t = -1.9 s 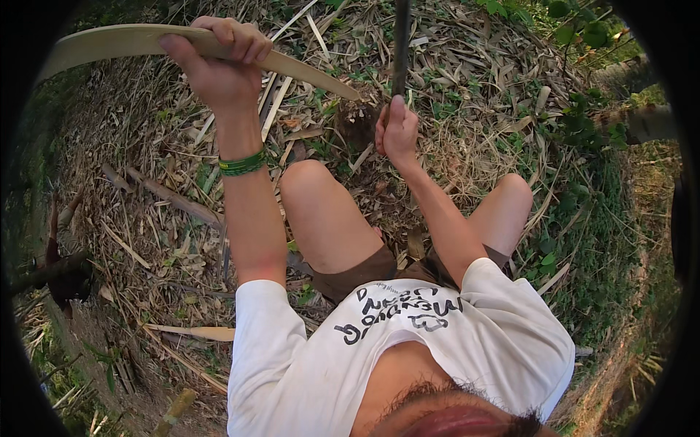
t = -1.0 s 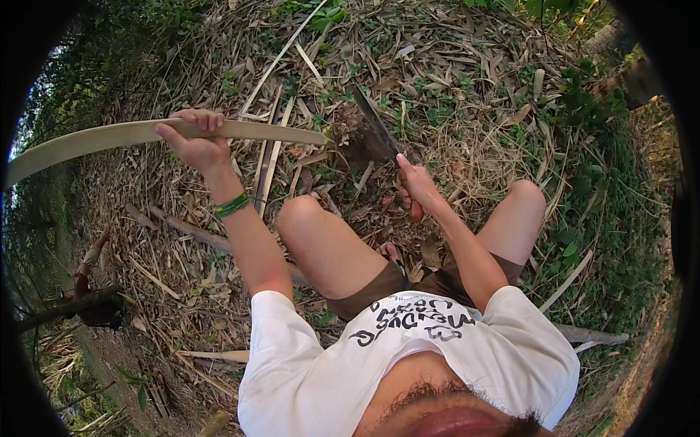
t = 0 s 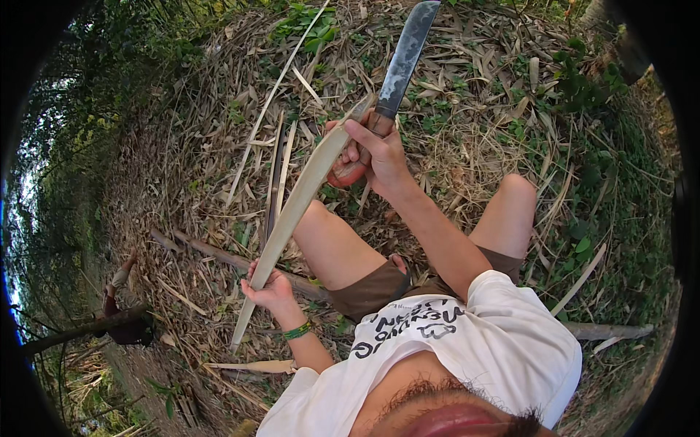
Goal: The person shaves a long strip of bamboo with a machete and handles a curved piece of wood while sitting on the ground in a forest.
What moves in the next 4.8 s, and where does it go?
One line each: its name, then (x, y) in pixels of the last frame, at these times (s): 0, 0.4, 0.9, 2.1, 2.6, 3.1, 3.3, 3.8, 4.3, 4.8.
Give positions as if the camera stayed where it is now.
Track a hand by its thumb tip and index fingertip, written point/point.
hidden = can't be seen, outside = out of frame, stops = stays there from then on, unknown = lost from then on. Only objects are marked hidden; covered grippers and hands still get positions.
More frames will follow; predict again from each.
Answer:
machete with reddish handle: (392, 96) (392, 114) (472, 84) (391, 150) (434, 89) (420, 123) (577, 66) (472, 78) (456, 61) (391, 125)
long bamboo strip, dark on one side and pale on the other: (279, 238) (330, 259) (368, 221) (385, 231) (384, 240) (395, 243) (374, 252) (373, 227) (329, 249) (173, 252)
left hand: (239, 282)/(249, 274) (293, 281)/(314, 287) (378, 206)/(381, 209) (405, 196)/(399, 188) (419, 194)/(397, 204) (416, 218)/(409, 206) (391, 235)/(384, 227) (406, 238)/(374, 221) (309, 297)/(329, 259) (140, 282)/(159, 259)
right hand: (347, 126)/(356, 125) (370, 146)/(369, 144) (448, 113)/(449, 115) (438, 145)/(448, 137) (475, 125)/(485, 122) (479, 108)/(489, 108) (548, 86)/(549, 103) (434, 111)/(440, 119) (424, 84)/(426, 91) (387, 152)/(394, 158)

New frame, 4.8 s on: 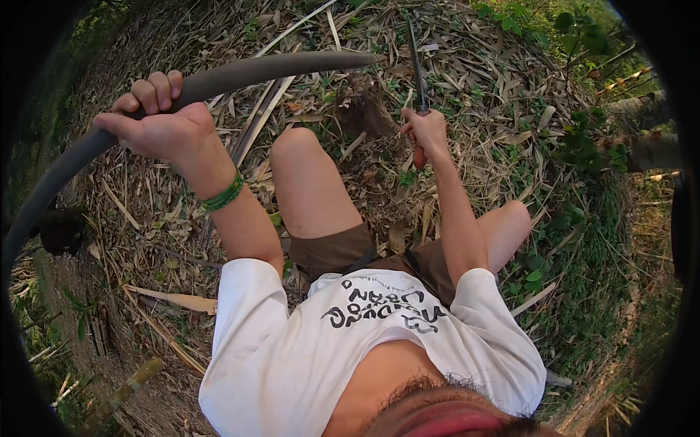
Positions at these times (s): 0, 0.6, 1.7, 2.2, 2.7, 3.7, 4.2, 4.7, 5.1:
machete with reddish handle: (419, 90) (395, 107) (365, 84) (389, 93) (376, 86) (383, 80) (439, 91) (383, 86) (364, 88)
long bamboo strip, dark on one side and pale on the other: (153, 105) (196, 45) (214, 43) (237, 26) (223, 30) (225, 33) (269, 54) (226, 39) (218, 36)
left hand: (97, 131)/(135, 106) (145, 54)/(204, 38) (174, 35)/(224, 41) (180, 20)/(237, 28) (174, 23)/(225, 34) (180, 24)/(234, 33) (229, 36)/(274, 58) (171, 24)/(216, 42) (177, 18)/(218, 39)
right hand: (403, 111)/(408, 120) (395, 126)/(393, 151) (373, 105)/(369, 133) (395, 111)/(388, 139) (383, 103)/(374, 132) (384, 103)/(377, 130) (441, 109)/(419, 134) (393, 108)/(383, 137) (372, 105)/(371, 134)

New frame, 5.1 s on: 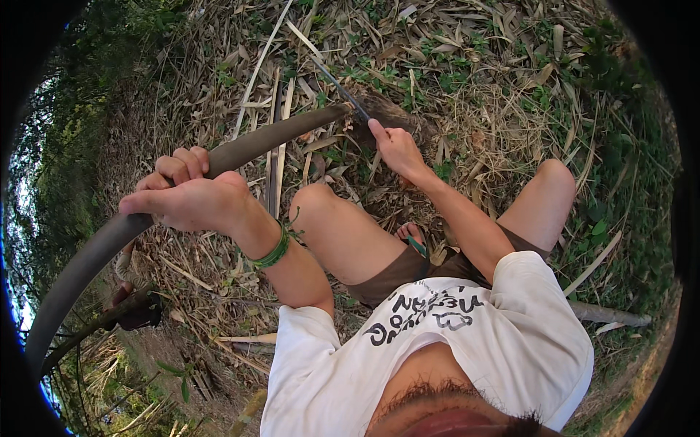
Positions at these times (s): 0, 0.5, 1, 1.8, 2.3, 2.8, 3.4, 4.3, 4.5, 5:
machete with reddish handle: (355, 105) (366, 114) (370, 100) (382, 102) (365, 115) (377, 117) (366, 113) (368, 110) (355, 81) (382, 101)
long bamboo strip, dark on one side and pale on the other: (164, 194) (168, 204) (170, 193) (165, 182) (170, 182) (154, 136) (148, 127) (147, 159) (152, 169) (165, 157)
left hand: (117, 214)/(167, 194) (122, 216)/(173, 194) (120, 212)/(172, 191) (116, 198)/(167, 175) (124, 226)/(166, 174) (107, 165)/(156, 121) (103, 146)/(162, 110) (111, 190)/(170, 144) (114, 198)/(170, 154) (127, 187)/(182, 151)
right hand: (372, 122)/(386, 149) (380, 124)/(385, 154) (382, 117)/(384, 149) (390, 118)/(386, 150) (380, 131)/(382, 161) (392, 136)/(393, 168) (377, 124)/(382, 154) (376, 115)/(383, 147) (373, 108)/(374, 143) (381, 123)/(392, 151)

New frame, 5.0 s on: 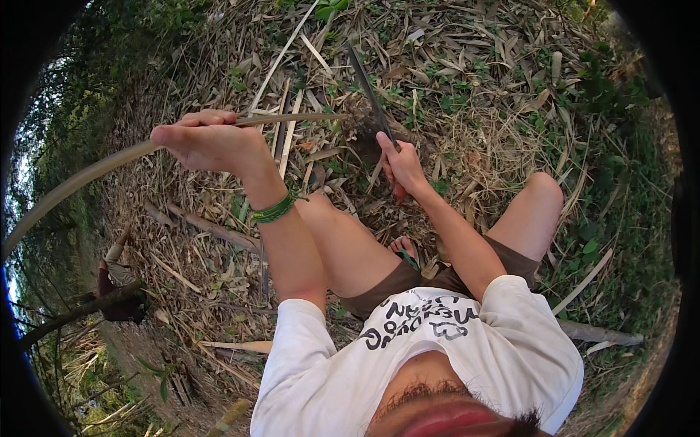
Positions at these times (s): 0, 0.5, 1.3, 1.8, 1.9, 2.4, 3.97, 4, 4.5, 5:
machete with reddish handle: (380, 115) (411, 119) (460, 116) (497, 89) (510, 73) (568, 87) (476, 68) (470, 63) (498, 61) (439, 81)
long bamboo strip, dark on one side and pale on the other: (180, 134) (255, 279) (360, 276) (369, 246) (367, 241) (384, 229) (443, 215) (443, 213) (401, 221) (432, 228)
left hand: (141, 153)/(195, 133) (235, 285)/(256, 273) (368, 245)/(360, 244) (394, 202)/(408, 222) (387, 197)/(403, 220) (403, 167)/(423, 201) (461, 183)/(455, 203) (458, 178)/(452, 199) (414, 189)/(407, 214) (451, 194)/(439, 216)
right hand: (378, 135)/(386, 162) (371, 140)/(381, 149) (415, 148)/(430, 150) (456, 123)/(461, 132) (478, 110)/(483, 121) (540, 112)/(540, 124) (510, 92)/(519, 90) (505, 91)/(514, 89) (510, 98)/(517, 107) (484, 99)/(492, 94)

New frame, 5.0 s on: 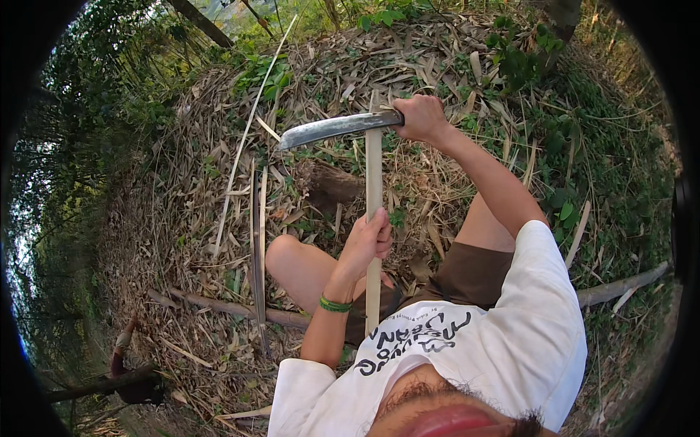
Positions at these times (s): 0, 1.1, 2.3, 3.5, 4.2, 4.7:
machete with reddish handle: (355, 122) (422, 59) (356, 158) (360, 153) (383, 89) (338, 96)
long bamboo strip, dark on one side and pale on the other: (374, 240) (358, 254) (366, 251) (370, 248) (361, 255) (336, 271)
left hand: (380, 207)/(377, 228) (365, 230)/(364, 251) (380, 224)/(369, 226) (379, 214)/(372, 231) (373, 238)/(362, 234) (399, 276)/(378, 256)
right hand: (396, 122)/(403, 115) (431, 87)/(439, 92) (398, 137)/(407, 129) (396, 142)/(403, 136) (386, 131)/(401, 140) (326, 134)/(335, 131)

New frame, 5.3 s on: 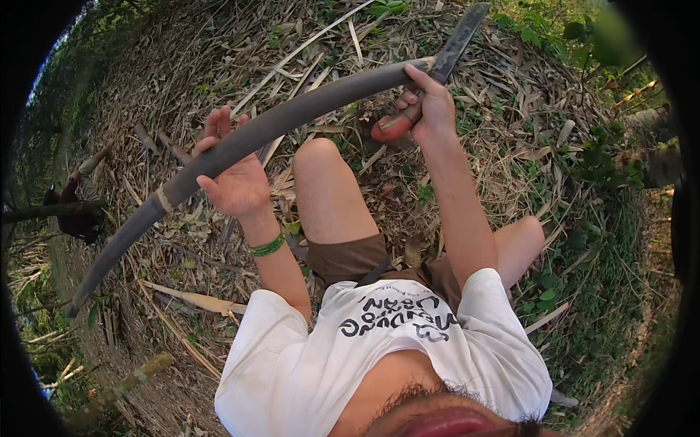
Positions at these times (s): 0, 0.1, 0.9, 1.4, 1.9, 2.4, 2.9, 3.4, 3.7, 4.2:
machete with reddish handle: (441, 69) (415, 76) (406, 122) (403, 96) (403, 111) (399, 104) (394, 83) (398, 81) (395, 107) (391, 109)
long bamboo strip, dark on one side and pale on the other: (235, 147) (217, 148) (258, 47) (272, 40) (265, 55) (253, 67) (257, 73) stops
left hand: (191, 183)/(206, 137) (155, 170)/(177, 139) (234, 44)/(274, 40) (252, 31)/(286, 34) (225, 60)/(281, 47) (213, 80)/(270, 57) (218, 83)/(272, 62) (220, 90)/(269, 74) (226, 89)/(275, 69) (225, 86)/(272, 70)
right hand: (412, 65)/(413, 73) (396, 77)/(395, 89) (413, 132)/(402, 160) (405, 112)/(401, 139) (410, 118)/(402, 145) (406, 111)/(399, 140) (404, 98)/(396, 128) (407, 100)/(394, 130) (401, 113)/(397, 142) (397, 118)/(393, 146)

